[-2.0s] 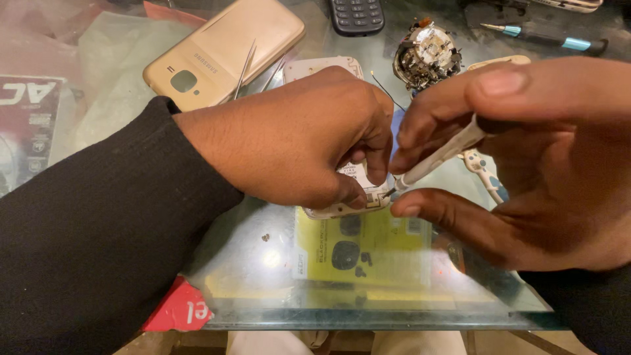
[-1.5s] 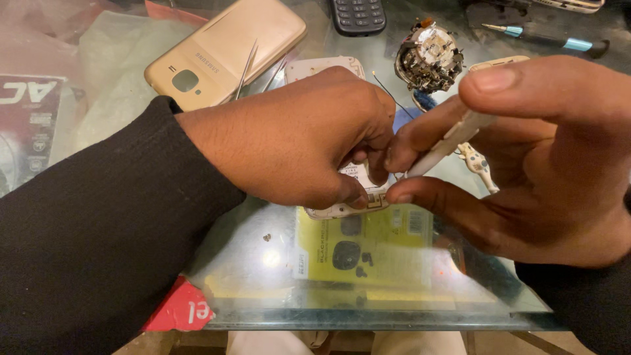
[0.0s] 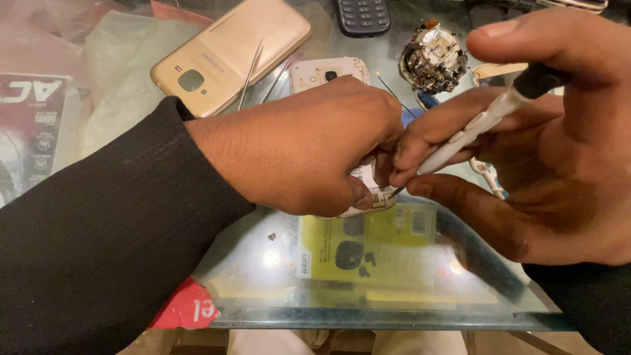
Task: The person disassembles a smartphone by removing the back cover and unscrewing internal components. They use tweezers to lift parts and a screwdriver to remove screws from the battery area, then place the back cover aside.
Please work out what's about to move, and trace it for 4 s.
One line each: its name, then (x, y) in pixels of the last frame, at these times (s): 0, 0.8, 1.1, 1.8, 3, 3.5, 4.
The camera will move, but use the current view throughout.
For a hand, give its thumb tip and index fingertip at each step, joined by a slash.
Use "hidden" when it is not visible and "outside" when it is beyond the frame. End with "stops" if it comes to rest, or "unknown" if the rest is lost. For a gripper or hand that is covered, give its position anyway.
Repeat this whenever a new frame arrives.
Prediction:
white precision screwdriver with black cap: (475, 128) (543, 110) (575, 89) (583, 57) (419, 151) (389, 180) (380, 163)
left hand: (370, 203)/(380, 172) (369, 197)/(381, 199) (374, 201)/(372, 193) (342, 188)/(384, 176) (330, 209)/(359, 169) (328, 207)/(360, 173) (336, 201)/(351, 171)
right hand: (418, 190)/(482, 32) (471, 146)/(494, 118) (524, 108)/(551, 79) (534, 75)/(539, 63) (383, 189)/(475, 45) (376, 210)/(413, 105) (370, 206)/(424, 109)

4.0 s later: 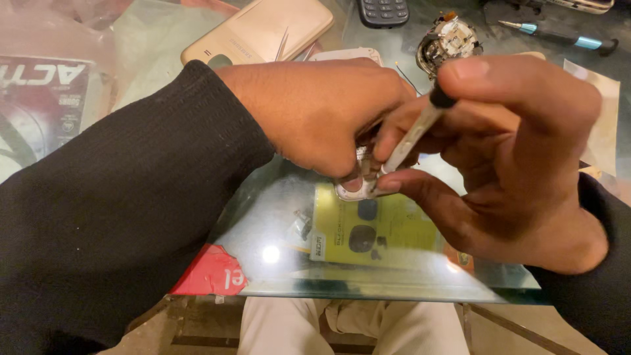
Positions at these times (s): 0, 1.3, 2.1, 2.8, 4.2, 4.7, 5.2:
white precision screwdriver with black cap: (412, 138) (419, 136) (430, 164) (442, 133) (548, 232) (456, 282) (452, 284)
left hand: (358, 182)/(373, 153) (357, 166)/(371, 161) (354, 179)/(396, 152) (362, 175)/(387, 163) (353, 188)/(402, 152) (352, 189)/(407, 154) (354, 190)/(400, 156)
right hand: (395, 183)/(463, 82) (409, 179)/(463, 67) (402, 196)/(460, 119) (418, 173)/(482, 55) (450, 201)/(480, 203) (445, 290)/(453, 262) (435, 285)/(443, 253)

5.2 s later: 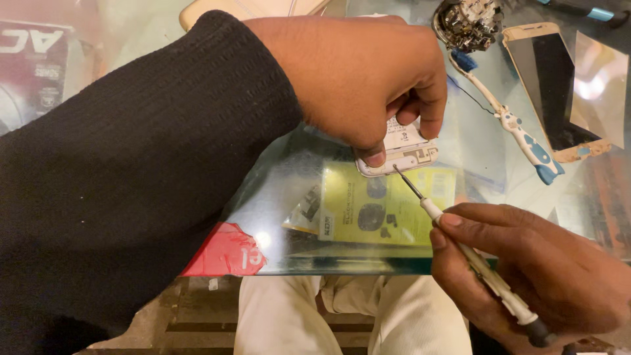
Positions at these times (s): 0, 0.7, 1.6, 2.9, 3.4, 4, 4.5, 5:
white precision screwdriver with black cap: (471, 256) (456, 270) (454, 264) (454, 262) (455, 267) (451, 272) (459, 262) (463, 268)
left hand: (372, 165)/(420, 129) (373, 161)/(397, 148) (374, 160)/(402, 142) (378, 164)/(400, 134) stops
right hand: (453, 259)/(463, 226) (421, 250)/(436, 223) (425, 250)/(440, 221) (418, 233)/(437, 224) (419, 241)/(436, 226) (416, 246)/(432, 222) (424, 233)/(449, 225) (433, 241)/(451, 232)

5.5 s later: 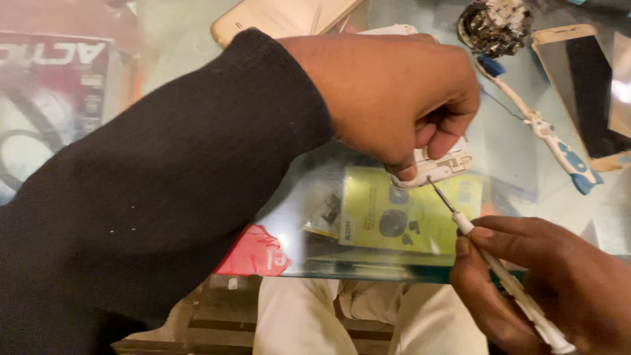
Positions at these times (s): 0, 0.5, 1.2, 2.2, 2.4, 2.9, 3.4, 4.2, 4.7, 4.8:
white precision screwdriver with black cap: (501, 270) (505, 260) (485, 288) (523, 283) (572, 263) (625, 178) (560, 125) (547, 121) (591, 127) (555, 131)
left hand: (408, 180)/(424, 142) (411, 174)/(433, 138) (400, 181)/(423, 165) (403, 167)/(425, 159) (404, 170)/(428, 163) (399, 179)/(425, 158) (393, 180)/(416, 156) (397, 181)/(421, 148) (393, 180)/(422, 152) (392, 177)/(426, 149)
right hand: (458, 260)/(483, 229) (457, 248)/(476, 236) (446, 240)/(469, 237) (471, 256)/(488, 213) (519, 227)/(540, 217) (568, 186)/(557, 179) (491, 149)/(550, 102) (455, 156)/outside (489, 156)/(583, 108) (479, 162)/(535, 115)

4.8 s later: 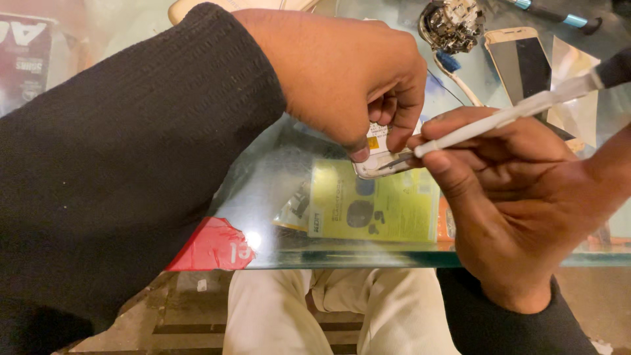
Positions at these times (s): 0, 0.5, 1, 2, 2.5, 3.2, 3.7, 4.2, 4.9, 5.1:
white precision screwdriver with black cap: (503, 116) (474, 118) (472, 114) (478, 121) (395, 160) (388, 168) (383, 169) (394, 159) (383, 172) (383, 172)
left hand: (357, 165)/(389, 137) (356, 154)/(394, 120) (354, 157)/(393, 124) (364, 165)/(404, 147) (358, 158)/(408, 121) (363, 151)/(399, 104) (359, 153)/(397, 91) (375, 146)/(396, 105) (363, 161)/(408, 112) (368, 145)/(398, 107)
right hand: (437, 147)/(486, 102) (405, 147)/(600, 60) (405, 144)/(607, 60) (439, 128)/(499, 49) (433, 153)/(494, 139) (463, 161)/(494, 154) (422, 155)/(435, 146) (413, 153)/(434, 129) (473, 162)/(482, 152) (390, 130)/(407, 143)

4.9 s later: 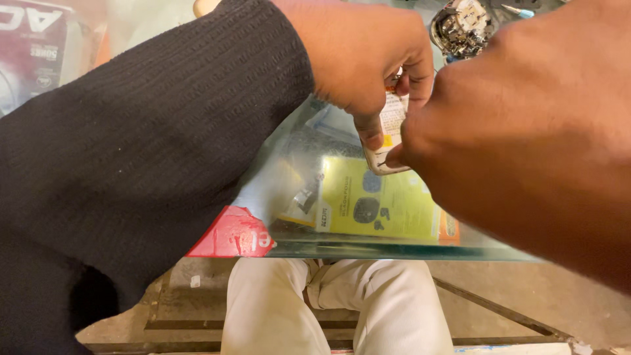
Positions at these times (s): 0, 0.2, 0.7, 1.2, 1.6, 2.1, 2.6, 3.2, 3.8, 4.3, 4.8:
white precision screwdriver with black cap: (385, 163) (386, 162) (387, 161) (392, 158) (389, 160) (383, 163) (385, 163) (386, 162) (381, 164) (426, 157) (484, 147)
left hand: (368, 150)/(411, 106) (373, 136)/(401, 102) (372, 145)/(411, 111) (369, 150)/(408, 110) (381, 136)/(409, 94) (374, 132)/(403, 94) (365, 132)/(396, 97) (368, 147)/(408, 110) (365, 143)/(404, 105) (370, 140)/(398, 100) (365, 128)/(400, 105)
right hand: (469, 154)/(478, 144) (397, 118)/(412, 130) (478, 152)/(488, 149) (471, 159)/(511, 162) (458, 141)/(470, 131) (436, 139)/(443, 123) (434, 139)/(435, 121) (453, 158)/(489, 156) (468, 142)/(472, 139) (482, 159)/(477, 148) (450, 161)/(418, 128)

